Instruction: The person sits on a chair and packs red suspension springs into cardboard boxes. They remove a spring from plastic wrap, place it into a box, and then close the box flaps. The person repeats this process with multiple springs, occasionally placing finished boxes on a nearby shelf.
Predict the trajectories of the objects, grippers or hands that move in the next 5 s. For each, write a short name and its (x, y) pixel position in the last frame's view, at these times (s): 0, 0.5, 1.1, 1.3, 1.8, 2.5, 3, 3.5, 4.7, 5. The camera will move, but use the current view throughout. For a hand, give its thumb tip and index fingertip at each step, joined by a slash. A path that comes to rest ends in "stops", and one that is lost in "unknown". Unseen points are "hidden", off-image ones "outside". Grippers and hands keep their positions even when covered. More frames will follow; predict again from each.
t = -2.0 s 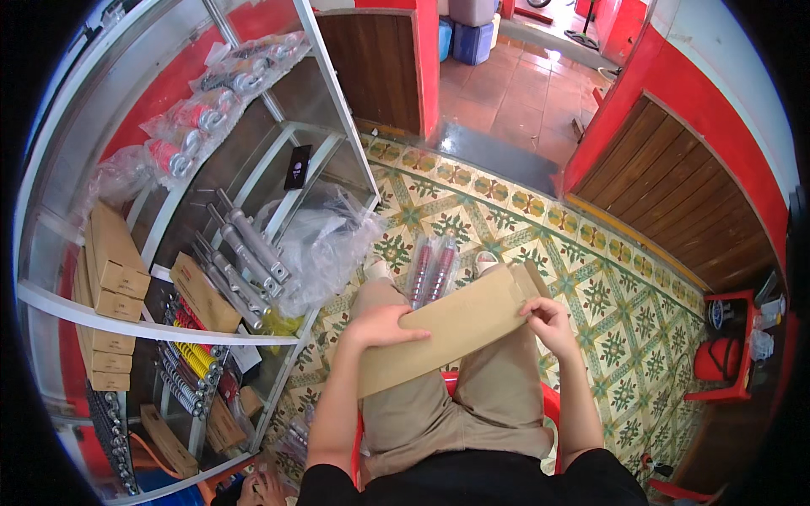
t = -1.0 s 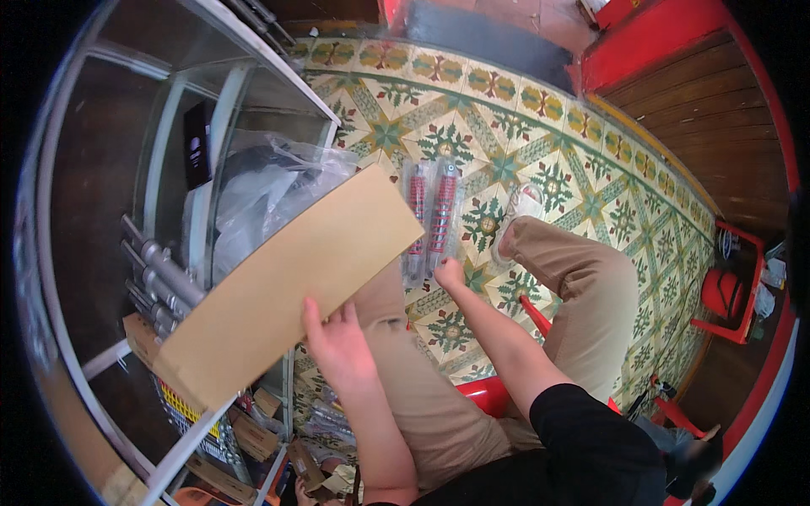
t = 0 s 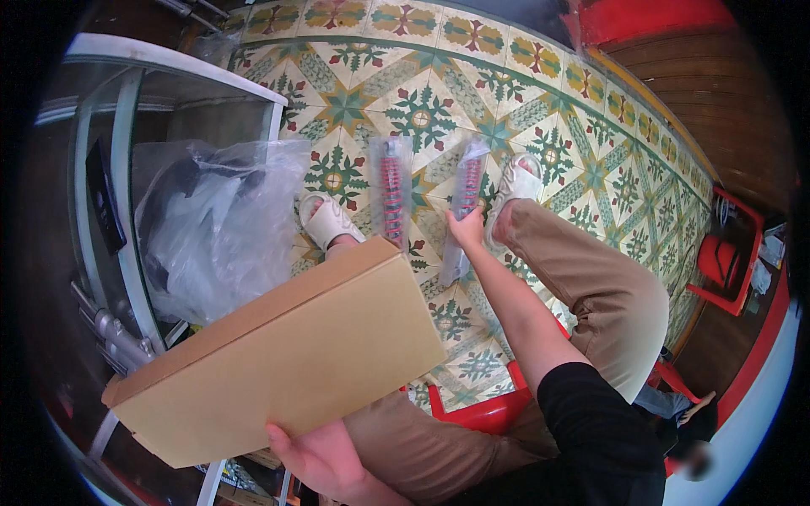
long brown cardboard box: (278, 354) (278, 349) (241, 407) (272, 443) (463, 412) (476, 412) stops
red suspension spring in plastic wrap: (464, 210) (463, 214) (467, 370) (568, 453) (663, 488) outside outside outside outside outside
left hand: (264, 433)/(257, 384) (266, 428)/(256, 383) (254, 456)/(248, 407) (304, 473)/(290, 423) (505, 421)/(478, 391) outside/(506, 502) (379, 480)/(395, 456) (347, 491)/(368, 468) (374, 501)/(355, 495) outside/(366, 491)
right hand: (450, 212)/(473, 209) (452, 222)/(469, 210) (440, 316)/(428, 297) (534, 378)/(507, 344) (629, 453)/(636, 418) (552, 499)/(531, 490) (555, 474)/(531, 461) (595, 443)/(591, 438) (620, 453)/(617, 451) (604, 444)/(597, 431)

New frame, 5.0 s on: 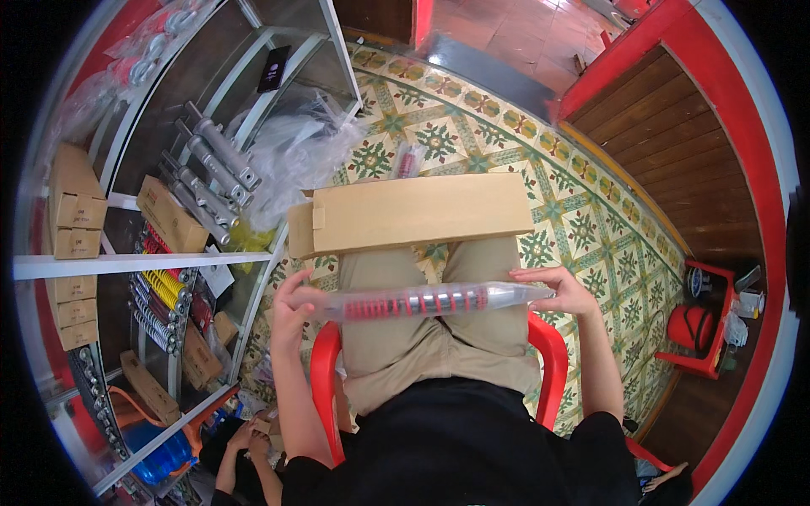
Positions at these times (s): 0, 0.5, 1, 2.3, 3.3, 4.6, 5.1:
left hand: (315, 304)/(311, 277) (322, 291)/(328, 289) (314, 292)/(322, 290) (311, 293)/(287, 276) (300, 289)/(290, 281) (409, 315)/(406, 290) (415, 335)/(413, 301)
right hand: (532, 309)/(518, 280) (530, 286)/(521, 284) (529, 274)/(521, 283) (539, 277)/(536, 280) (540, 262)/(531, 272) (525, 269)/(526, 281) (494, 302)/(498, 281)

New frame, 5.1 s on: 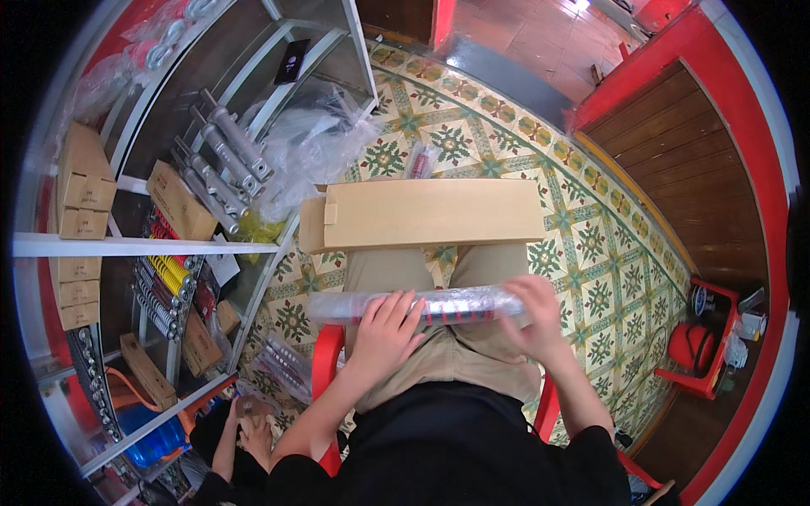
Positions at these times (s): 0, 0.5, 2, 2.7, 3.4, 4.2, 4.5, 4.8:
red suspension spring in plastic wrap: (424, 306) (428, 314) (409, 284) (428, 297) (429, 315) (356, 345) (368, 285) (333, 314)
left hand: (420, 337)/(421, 302) (404, 336)/(409, 302) (418, 302)/(411, 280) (444, 308)/(443, 288) (431, 324)/(434, 306) (328, 411)/(303, 354) (223, 477)/(167, 319) (340, 396)/(331, 337)
right hand: (502, 309)/(508, 288) (467, 324)/(456, 298) (469, 294)/(473, 272) (460, 323)/(459, 291) (455, 339)/(450, 308) (381, 345)/(367, 312) (357, 328)/(346, 280) (355, 337)/(349, 287)

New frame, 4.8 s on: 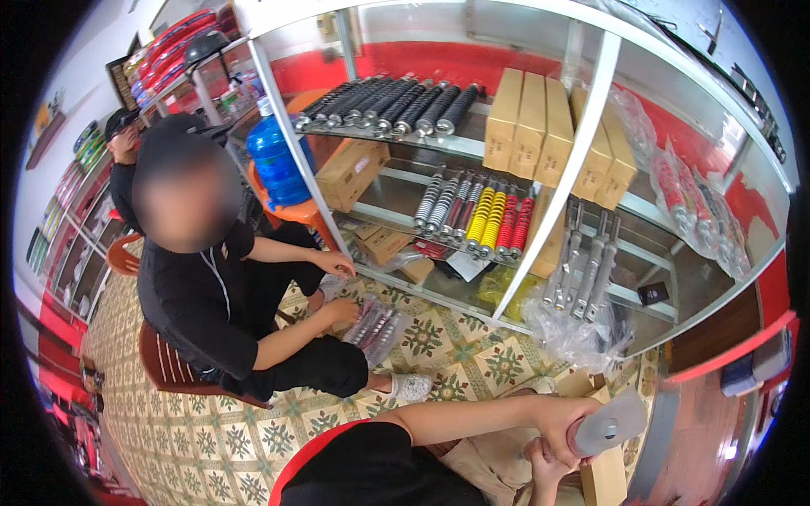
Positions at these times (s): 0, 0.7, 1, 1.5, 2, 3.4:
long brown cardboard box: (605, 466) (605, 466) (605, 466) (605, 466) (608, 442) (672, 426)
red suspension spring in plastic wrap: (582, 436) (600, 482) (587, 472) (598, 480) (587, 495) outside
left hand: (563, 469)/(601, 449) (598, 502)/(649, 460) (596, 406)/(609, 386) (563, 426)/(562, 437) (590, 432)/(566, 450) (626, 388)/(636, 374)
right hand: (532, 444)/(572, 430) (546, 475)/(583, 439) (553, 481)/(591, 449) (577, 496)/(617, 467) outside/(603, 489) unknown

